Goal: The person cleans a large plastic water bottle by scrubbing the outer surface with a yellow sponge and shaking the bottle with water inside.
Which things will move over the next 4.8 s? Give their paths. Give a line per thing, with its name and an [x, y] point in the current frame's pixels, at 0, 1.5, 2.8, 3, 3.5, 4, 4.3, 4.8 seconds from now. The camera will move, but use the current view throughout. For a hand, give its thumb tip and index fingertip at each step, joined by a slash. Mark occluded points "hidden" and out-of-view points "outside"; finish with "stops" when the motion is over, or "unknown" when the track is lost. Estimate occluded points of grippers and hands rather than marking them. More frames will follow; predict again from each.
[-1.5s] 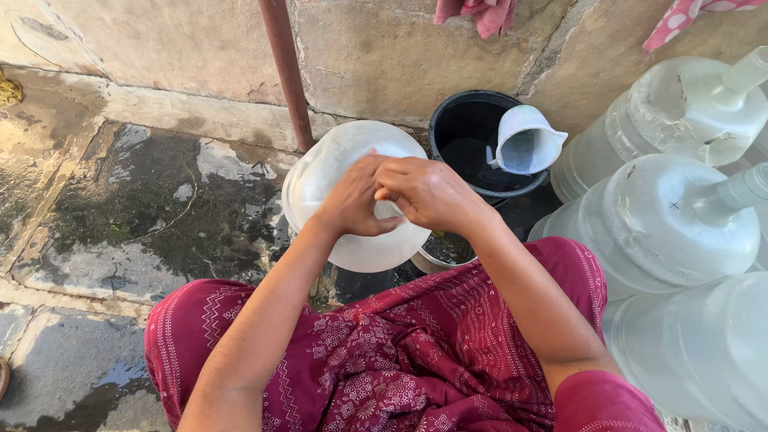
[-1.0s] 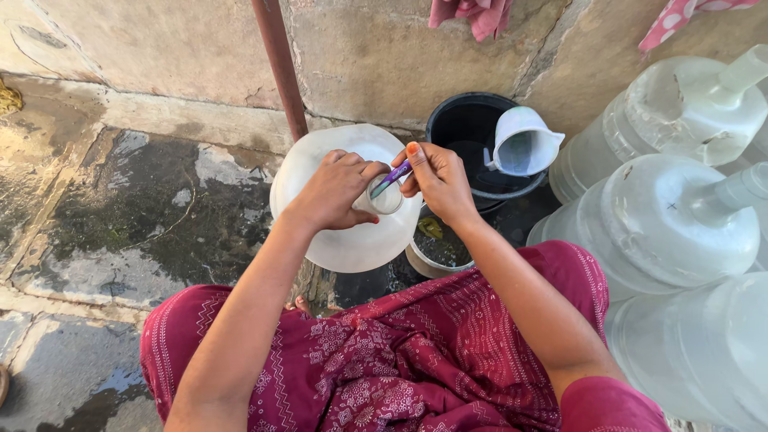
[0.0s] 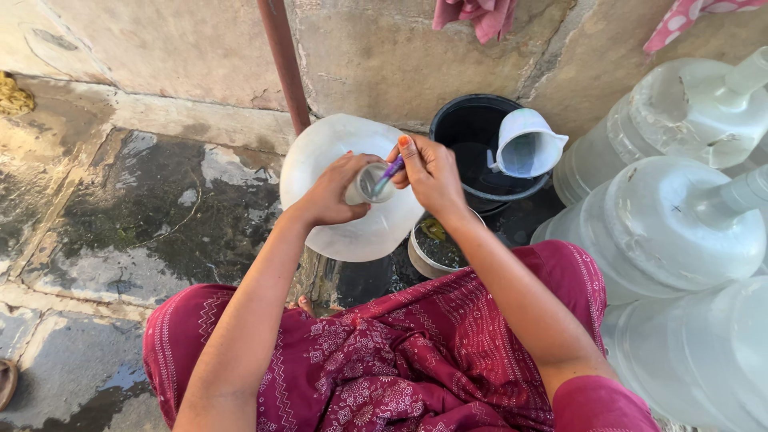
purple and teal toothbrush: [389, 175] [391, 188] [385, 185] [381, 185] [379, 187] [382, 181] [401, 160] [397, 166]
left hand: [366, 207]/[378, 160] [369, 215]/[383, 171] [403, 292]/[409, 256] [457, 390]/[472, 363] [501, 402]/[515, 394] [384, 212]/[383, 148] [376, 213]/[383, 163] [371, 211]/[378, 161]
right hand: [399, 137]/[392, 158] [409, 165]/[406, 175] [384, 165]/[387, 173] [383, 163]/[384, 171] [380, 163]/[381, 169] [384, 151]/[385, 167] [430, 105]/[419, 126] [420, 131]/[408, 150]

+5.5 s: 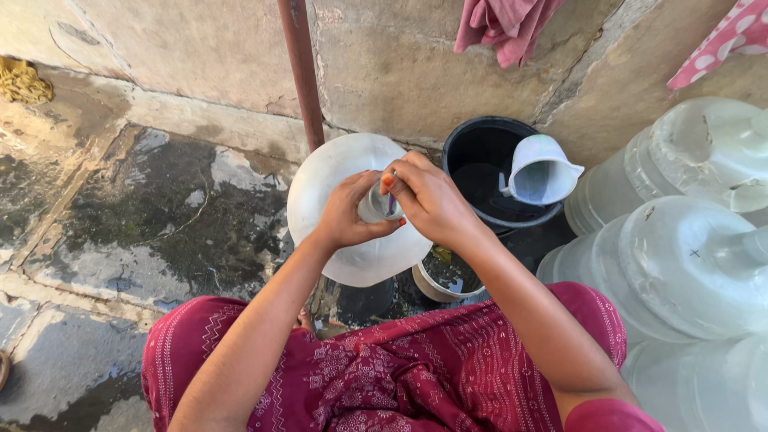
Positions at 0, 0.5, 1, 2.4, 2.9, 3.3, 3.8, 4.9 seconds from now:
large translucent plastic water bottle: [360, 210] [363, 208] [364, 210] [376, 202] [376, 203] [374, 200] [372, 209] [377, 207]
purple and teal toothbrush: [391, 200] [387, 209] [393, 207] [428, 187] [429, 191] [422, 191] [405, 194] [411, 201]
left hand: [398, 224]/[392, 182] [399, 234]/[390, 170] [388, 234]/[388, 181] [396, 232]/[403, 183] [400, 227]/[400, 177] [407, 224]/[390, 168] [392, 242]/[402, 174] [402, 238]/[410, 189]
right hand: [384, 175]/[384, 183] [383, 189]/[380, 184] [396, 179]/[394, 184] [453, 147]/[449, 155] [447, 158]/[443, 170] [435, 161]/[435, 174] [407, 173]/[410, 178] [413, 180]/[413, 177]

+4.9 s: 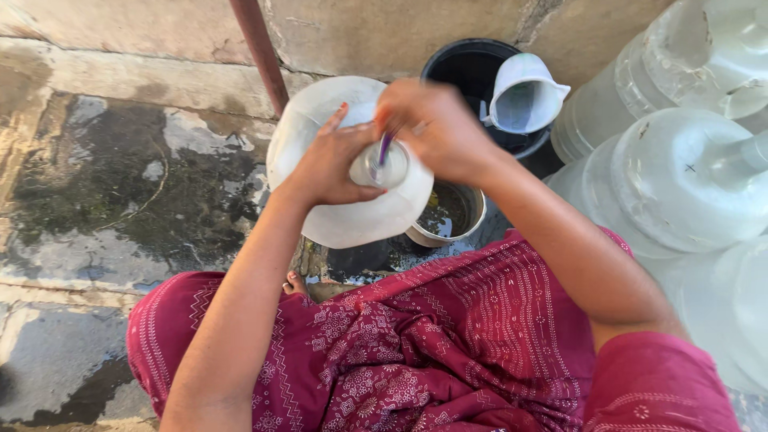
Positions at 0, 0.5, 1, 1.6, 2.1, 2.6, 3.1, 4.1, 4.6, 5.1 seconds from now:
large translucent plastic water bottle: [349, 162] [325, 134] [339, 115] [342, 118] [329, 123] [296, 130] [303, 137] [295, 129] [281, 132] [264, 135]
purple and teal toothbrush: [385, 148] hidden hidden [433, 222] stops
yellow sponge: [432, 199] [432, 199] [427, 194] [433, 189] [428, 140] [349, 146] [343, 118] [290, 174] [263, 168] [294, 165]
left hand: [380, 193]/[383, 139] [360, 140]/[344, 73] [378, 136]/[371, 73] [383, 137]/[377, 79] [391, 126]/[376, 85] [336, 120]/[334, 116] [351, 118]/[351, 108] [320, 99]/[301, 83] [276, 86]/[260, 86] [242, 92]/[239, 91]
right hand: [385, 126]/[385, 123] [451, 178]/[445, 179] [427, 204]/[432, 198] [445, 192]/[435, 185] [461, 147]/[442, 141] [385, 132]/[376, 125] [381, 113]/[386, 95] [318, 203]/[313, 167] [289, 223]/[288, 162] [293, 214]/[321, 158]

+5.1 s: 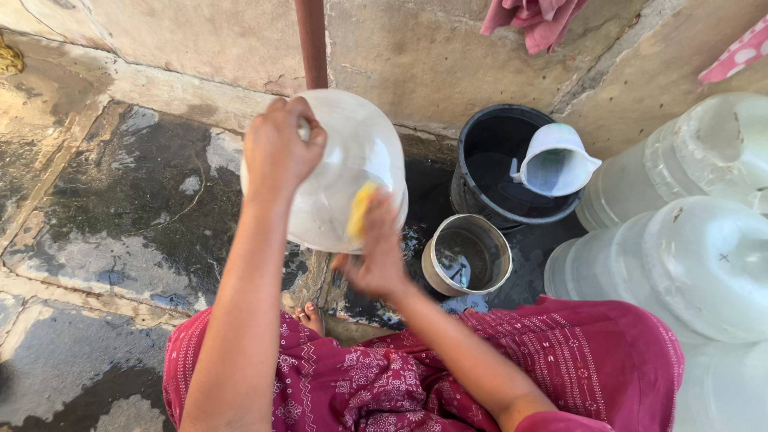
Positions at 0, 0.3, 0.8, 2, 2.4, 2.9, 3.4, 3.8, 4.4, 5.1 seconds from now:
large translucent plastic water bottle: [326, 172] [330, 171] [348, 175] [354, 181] [343, 190] [341, 181] [339, 173] stops
yellow sponge: [361, 210] [409, 152] [480, 180] [379, 144] [365, 167] [382, 193] [361, 200] [386, 149] [414, 187] [410, 175]
left hand: [314, 130]/[311, 129] [308, 134]/[299, 130] [318, 137]/[307, 131] [340, 135]/[333, 135] [323, 130]/[316, 133] [299, 122]/[293, 123] [280, 112]/[277, 119] [275, 123]/[270, 120] [274, 129]/[257, 122] [271, 132]/[255, 129]
right hand: [341, 251]/[375, 200] [397, 173]/[404, 151] [486, 185]/[481, 170] [377, 164]/[377, 148] [345, 204]/[344, 167] [360, 230]/[388, 188] [328, 241]/[356, 194] [396, 163]/[392, 142] [412, 191]/[412, 178] [415, 176]/[406, 171]

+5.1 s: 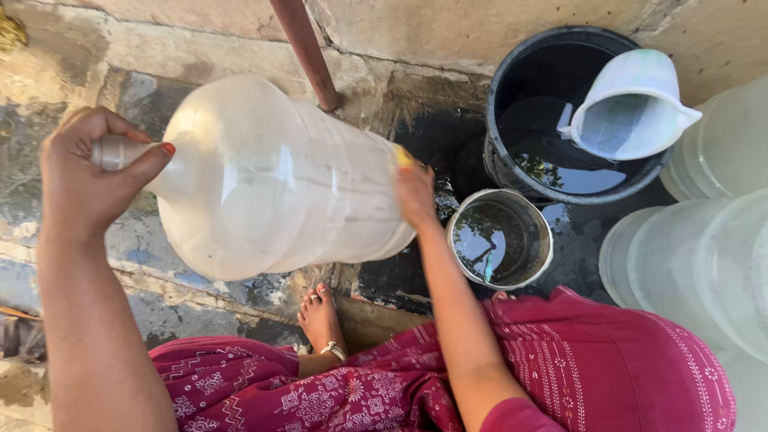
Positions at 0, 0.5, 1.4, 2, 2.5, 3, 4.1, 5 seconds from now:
large translucent plastic water bottle: [278, 179] [291, 198] [280, 211] [279, 198] [279, 196] [271, 184] [272, 201] [276, 205]
yellow sponge: [403, 158] [321, 152] [414, 181] [412, 184] [421, 174] [403, 175] [389, 165] [271, 165]
left hand: [167, 152]/[142, 152] [186, 169]/[163, 165] [152, 184]/[126, 179] [147, 174]/[120, 173] [143, 173]/[118, 175] [136, 161]/[104, 162] [125, 170]/[102, 171] [192, 153]/[145, 144]
right hand: [404, 163]/[402, 149] [338, 197]/[327, 145] [405, 181]/[410, 169] [402, 192]/[414, 179] [423, 177]/[416, 168] [388, 181]/[408, 162] [366, 171]/[380, 161] [227, 232]/[250, 162]

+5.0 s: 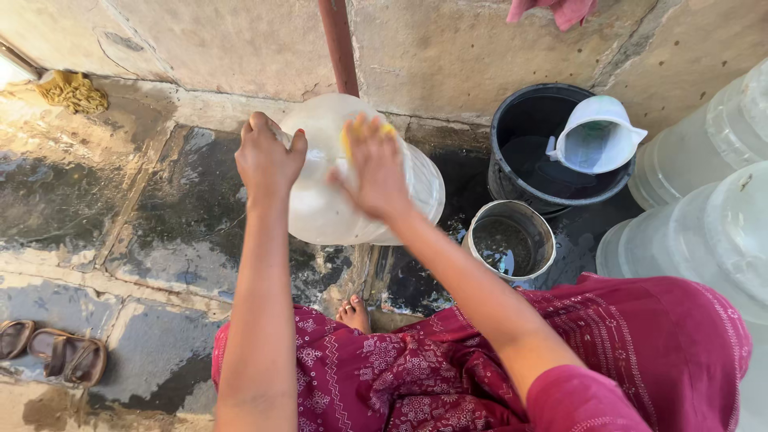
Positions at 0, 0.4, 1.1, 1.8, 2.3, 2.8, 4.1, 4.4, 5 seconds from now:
large translucent plastic water bottle: [354, 175] [370, 175] [355, 177] [351, 162] [350, 165] [345, 172] [343, 175] [339, 175] [335, 184]
yellow sponge: [362, 137] [383, 125] [386, 153] [373, 214] [435, 171] [416, 161] [415, 169] [433, 180] [444, 172]
left hand: [301, 135]/[269, 128] [322, 138]/[290, 127] [295, 135]/[269, 131] [283, 130]/[260, 128] [283, 139]/[267, 135] [256, 158]/[246, 154] [248, 156]/[238, 156] [244, 155]/[232, 155] [244, 155]/[223, 156]
right hand: [328, 186]/[347, 136] [381, 147]/[381, 117] [369, 198]/[385, 144] [348, 261]/[366, 204] [425, 173]/[435, 157] [408, 174]/[415, 151] [394, 183]/[408, 160] [414, 197]/[434, 172] [446, 170]/[436, 166]

